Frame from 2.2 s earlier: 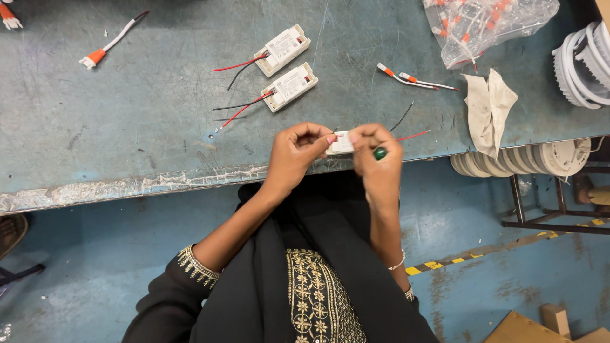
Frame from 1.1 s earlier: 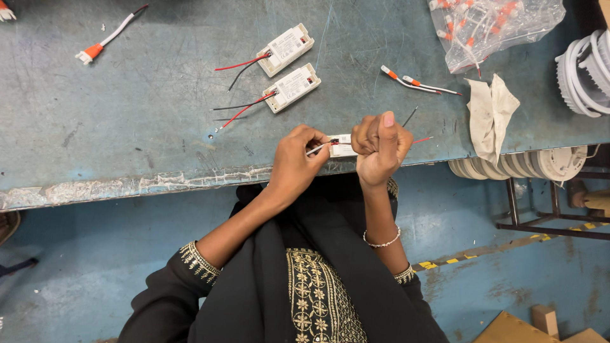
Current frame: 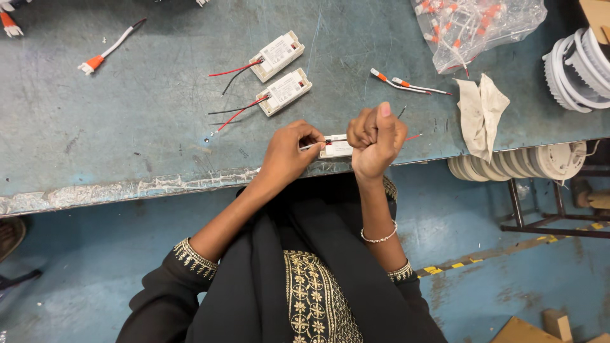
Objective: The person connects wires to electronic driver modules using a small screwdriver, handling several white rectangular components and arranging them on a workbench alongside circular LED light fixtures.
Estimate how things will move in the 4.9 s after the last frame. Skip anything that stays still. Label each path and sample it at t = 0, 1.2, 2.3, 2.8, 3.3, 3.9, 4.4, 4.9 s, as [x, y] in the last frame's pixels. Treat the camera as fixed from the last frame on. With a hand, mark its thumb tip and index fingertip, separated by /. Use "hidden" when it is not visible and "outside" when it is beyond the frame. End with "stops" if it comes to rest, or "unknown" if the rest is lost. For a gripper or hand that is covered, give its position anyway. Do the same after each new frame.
white LED driver module: [338, 147] [346, 148] [358, 148] [361, 152] [365, 151] [377, 151] [387, 155] [385, 165]
small green-handled screwdriver: [347, 140] [344, 138] [351, 139] [352, 142] [357, 142] [364, 139] [370, 141] [372, 149]
white cable with orange connector: [302, 148] [286, 174] [289, 169] [318, 157] hidden hidden hidden hidden
left hand: [322, 146]/[320, 141] [326, 147]/[325, 140] [333, 153]/[333, 146] [333, 153]/[330, 144] [333, 146]/[327, 145] [339, 144]/[335, 145] [340, 156]/[340, 148] [334, 161]/[341, 150]
right hand: [391, 109]/[378, 140] [371, 101]/[364, 132] [376, 101]/[371, 133] [381, 101]/[374, 133] [385, 102]/[378, 134] [390, 92]/[386, 126] [398, 96]/[392, 130] [398, 105]/[394, 137]

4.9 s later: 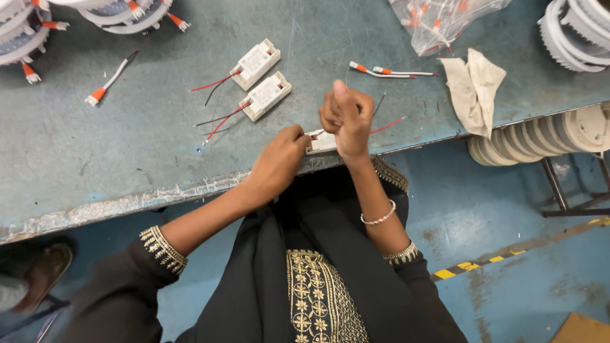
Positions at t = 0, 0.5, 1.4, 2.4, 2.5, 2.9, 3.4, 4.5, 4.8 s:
white LED driver module: [323, 142] [324, 144] outside outside outside outside hidden hidden hidden
white LED driver module: [265, 95] [265, 95] [265, 95] [265, 95] [265, 95] [265, 95] [265, 95] [301, 120] [308, 145]
small green-handled screwdriver: [323, 131] hidden hidden [435, 129] [393, 156] [364, 157] [359, 141] [354, 139] [361, 138]
white cable with orange connector: hidden [276, 155] outside hidden hidden hidden hidden hidden hidden
white cable with orange connector: [405, 72] [405, 72] [405, 72] [381, 74] [367, 99] [325, 146] [323, 133] [246, 136] [273, 137]
left hand: [303, 151]/[308, 140] [306, 143]/[306, 139] [256, 157]/[252, 146] [301, 126]/[308, 112] [308, 112]/[317, 94] [314, 113]/[325, 104] [313, 135]/[315, 126] [234, 125]/[235, 124] [266, 131]/[266, 129]
right hand: [337, 85]/[344, 118] [330, 151]/[328, 128] [319, 17]/outside [414, 106]/[421, 101] [398, 132]/[397, 127] [341, 151]/[340, 144] [323, 128]/[322, 126] [278, 125]/[306, 116] [317, 142]/[281, 123]

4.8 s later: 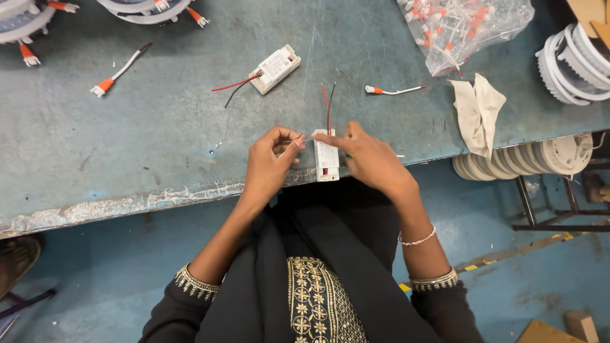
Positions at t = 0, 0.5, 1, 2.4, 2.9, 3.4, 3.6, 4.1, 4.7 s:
white LED driver module: [326, 155] [332, 145] [324, 144] [311, 143] [311, 142] [314, 145] stops
small green-handled screwdriver: [396, 156] [367, 155] [350, 147] [311, 137] [311, 136] [316, 137] [317, 138] [323, 141] [313, 141]
white cable with orange connector: [289, 144] [290, 149] [283, 137] [279, 154] [276, 155] [274, 154] [275, 155] stops
right hand: [350, 156]/[316, 135] [339, 156]/[344, 132] [327, 140]/[329, 126] [338, 108]/[341, 142] [337, 105]/[342, 140] [341, 105]/[344, 139] [343, 106]/[346, 140] [355, 107]/[353, 140] [334, 109]/[338, 142]

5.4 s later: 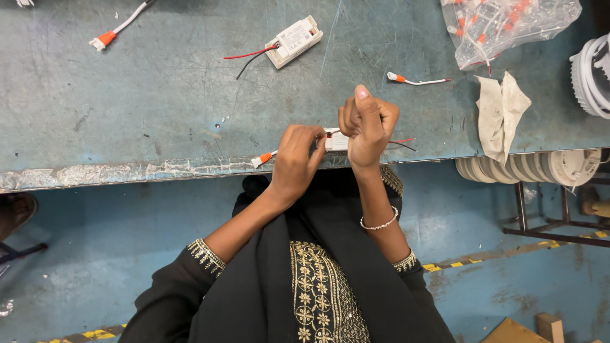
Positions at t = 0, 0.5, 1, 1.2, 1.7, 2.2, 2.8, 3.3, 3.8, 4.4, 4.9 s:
white LED driver module: [338, 140] [341, 142] [340, 143] [339, 143] [337, 144] [341, 144] [345, 145] [382, 49] outside stops
white LED driver module: [294, 41] [294, 41] [294, 41] [294, 41] [294, 41] [294, 41] [294, 41] [294, 41] [294, 42] [333, 109] [393, 141]
small green-handled screwdriver: [339, 131] [343, 134] [341, 138] [341, 138] [341, 139] [345, 139] [385, 91] [414, 57] [326, 16] [520, 83] [513, 91]
white cable with orange connector: [283, 151] [282, 152] [281, 153] [281, 153] [285, 148] [280, 143] [278, 144] outside outside stops
left hand: [323, 142]/[321, 134] [326, 144]/[326, 134] [325, 146]/[325, 138] [325, 147]/[326, 137] [320, 146]/[318, 138] [326, 143]/[323, 139] [328, 143]/[327, 138] [271, 143]/[266, 129] [276, 140]/[274, 126] [334, 133]/[350, 96] [397, 158]/[401, 124]
right hand: [365, 91]/[366, 128] [367, 95]/[367, 132] [366, 97]/[366, 135] [364, 99]/[365, 136] [367, 99]/[366, 136] [370, 98]/[370, 135] [352, 157]/[358, 135] [379, 65]/[390, 57] [295, 19]/outside [507, 73]/[512, 75] [502, 82]/[509, 79]

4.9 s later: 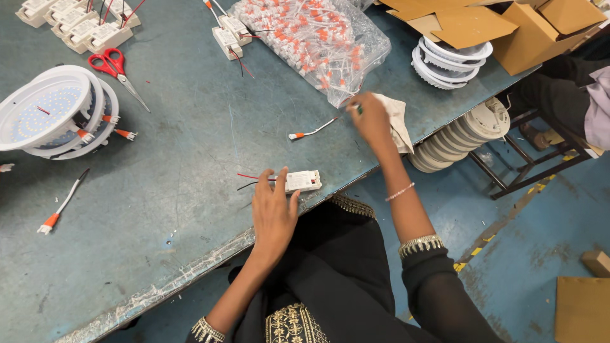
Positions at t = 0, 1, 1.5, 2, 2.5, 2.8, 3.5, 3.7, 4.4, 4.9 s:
white LED driver module: [298, 182] [289, 179] [289, 179] [279, 181] [272, 190] [274, 181] [268, 192] [266, 192] [259, 193] [261, 194]
small green-handled screwdriver: [358, 110] [323, 199] [298, 203] [299, 183] [289, 192] [298, 177] [277, 186] [265, 187] [248, 187] [250, 188]
white cable with orange connector: [314, 131] [282, 194] [272, 192] [241, 190] [245, 198] [236, 204] stops
left hand: [298, 193]/[284, 169] [283, 198]/[284, 196] [273, 193]/[275, 192] [251, 185]/[254, 186] [258, 188]/[255, 187] [245, 194]/[245, 196] [245, 199]/[244, 199] [248, 199]/[246, 199] [246, 198]/[242, 197] [250, 196]/[246, 194]
right hand: [348, 108]/[350, 104] [298, 190]/[298, 181] [283, 185]/[285, 189] [277, 179]/[278, 169] [279, 199]/[267, 179] [278, 179]/[294, 178] [293, 156]/[302, 186] [292, 145]/[292, 178] [258, 154]/[271, 181] [259, 154]/[272, 182]

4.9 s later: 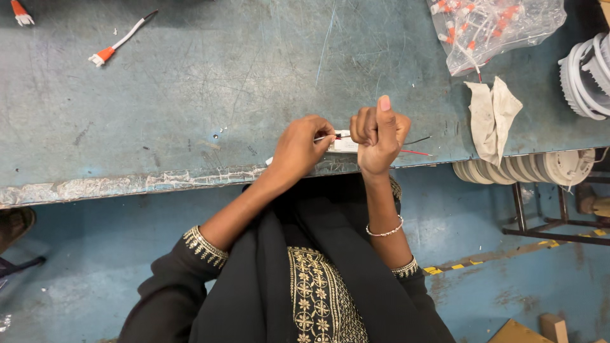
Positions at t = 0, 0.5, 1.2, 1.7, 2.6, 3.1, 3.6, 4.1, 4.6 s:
white LED driver module: [346, 142] [347, 143] [351, 142] [352, 143] [353, 145] [355, 147] [354, 148] [357, 146] [362, 147]
small green-handled screwdriver: [351, 136] [355, 137] [353, 136] [357, 137] [358, 139] [363, 144] [364, 145] [367, 142] hidden
white cable with orange connector: [313, 142] [313, 143] [309, 149] [301, 158] [300, 162] [301, 164] [329, 147] hidden hidden
left hand: [333, 138]/[328, 133] [332, 140]/[327, 136] [340, 139]/[335, 133] [337, 145]/[334, 136] [338, 147]/[340, 138] [340, 152]/[345, 141] [340, 145]/[338, 138] [338, 140]/[335, 139] [342, 147]/[347, 145]
right hand: [390, 103]/[377, 141] [404, 108]/[384, 144] [388, 103]/[379, 140] [392, 103]/[384, 139] [392, 104]/[383, 140] [395, 110]/[387, 147] [400, 110]/[388, 147] [403, 109]/[391, 146] [400, 107]/[392, 141]

